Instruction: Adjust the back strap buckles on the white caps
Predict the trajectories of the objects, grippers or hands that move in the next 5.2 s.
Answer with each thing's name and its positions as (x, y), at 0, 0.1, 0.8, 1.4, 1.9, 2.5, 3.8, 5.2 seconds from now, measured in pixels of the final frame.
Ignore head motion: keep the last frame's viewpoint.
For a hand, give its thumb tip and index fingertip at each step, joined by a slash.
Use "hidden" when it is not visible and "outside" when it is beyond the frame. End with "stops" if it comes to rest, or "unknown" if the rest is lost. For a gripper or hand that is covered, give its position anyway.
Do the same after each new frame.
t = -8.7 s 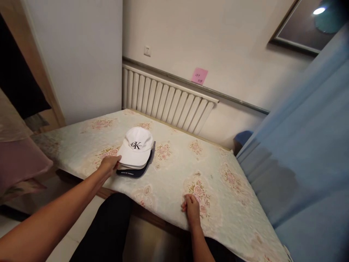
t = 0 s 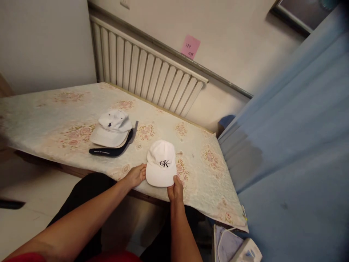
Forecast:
white CK logo cap: (161, 163) (161, 163) (158, 164) (163, 165) (161, 166) (161, 167) (160, 165) (165, 174)
left hand: (146, 165)/(150, 165) (145, 164)/(150, 165) (142, 155)/(154, 156) (156, 155)/(164, 155) (157, 157)/(163, 155) (161, 161)/(166, 157) (157, 157)/(164, 153) (146, 181)/(143, 185)
right hand: (174, 175)/(173, 170) (174, 175)/(172, 171) (173, 174)/(171, 170) (179, 179)/(169, 176) (173, 188)/(166, 189) (167, 199)/(167, 186) (169, 202)/(175, 191) (185, 178)/(179, 174)

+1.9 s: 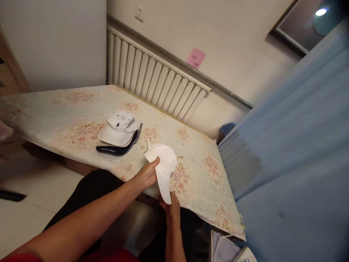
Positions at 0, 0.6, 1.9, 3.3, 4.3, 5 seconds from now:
white CK logo cap: (164, 167) (165, 168) (164, 165) (168, 175) (166, 181) (167, 186)
left hand: (162, 157)/(167, 156) (165, 162)/(170, 158) (162, 157)/(168, 154) (149, 180)/(147, 183) (150, 173)/(154, 171) (154, 176)/(159, 178)
right hand: (174, 190)/(167, 190) (168, 199)/(168, 187) (170, 201)/(177, 191) (186, 179)/(181, 175) (186, 180)/(184, 175) (182, 174)/(179, 170)

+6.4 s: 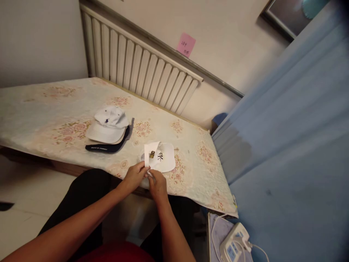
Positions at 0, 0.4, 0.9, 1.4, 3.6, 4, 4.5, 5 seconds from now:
left hand: (149, 167)/(148, 172) (149, 172)/(146, 175) (142, 171)/(141, 175) (141, 172)/(140, 175) (143, 163)/(143, 163) (152, 170)/(155, 167) (153, 166)/(155, 160) (156, 167)/(156, 158)
right hand: (150, 177)/(147, 172) (149, 177)/(144, 179) (150, 180)/(146, 173) (149, 182)/(144, 178) (182, 167)/(182, 165) (181, 168)/(181, 167) (174, 172)/(174, 171) (173, 168)/(173, 169)

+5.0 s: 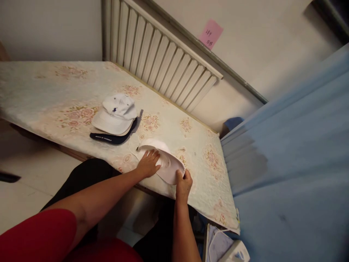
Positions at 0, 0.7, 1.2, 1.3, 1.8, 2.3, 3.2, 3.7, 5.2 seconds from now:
right hand: (179, 171)/(178, 172) (171, 176)/(171, 175) (176, 174)/(175, 176) (178, 174)/(176, 177) (171, 175)/(173, 173) (168, 174)/(177, 167) (168, 174)/(168, 174) stops

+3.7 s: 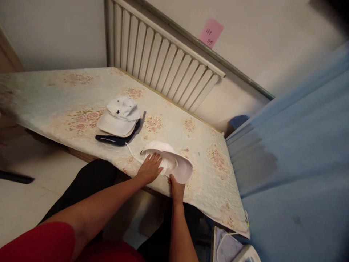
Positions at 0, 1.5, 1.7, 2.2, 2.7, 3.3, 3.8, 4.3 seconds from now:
white CK logo cap: (168, 160) (169, 160) (169, 159) (172, 155) (174, 148) (177, 146) stops
left hand: (162, 167)/(162, 158) (162, 167)/(162, 158) (162, 167)/(162, 158) (164, 162)/(164, 153) (167, 156)/(168, 149) unknown
right hand: (172, 174)/(172, 174) (172, 174)/(171, 175) (172, 174)/(171, 175) (175, 167)/(173, 171) (183, 156)/(182, 159) (192, 157)/(192, 157) (169, 154)/(166, 149) (167, 156)/(164, 151)

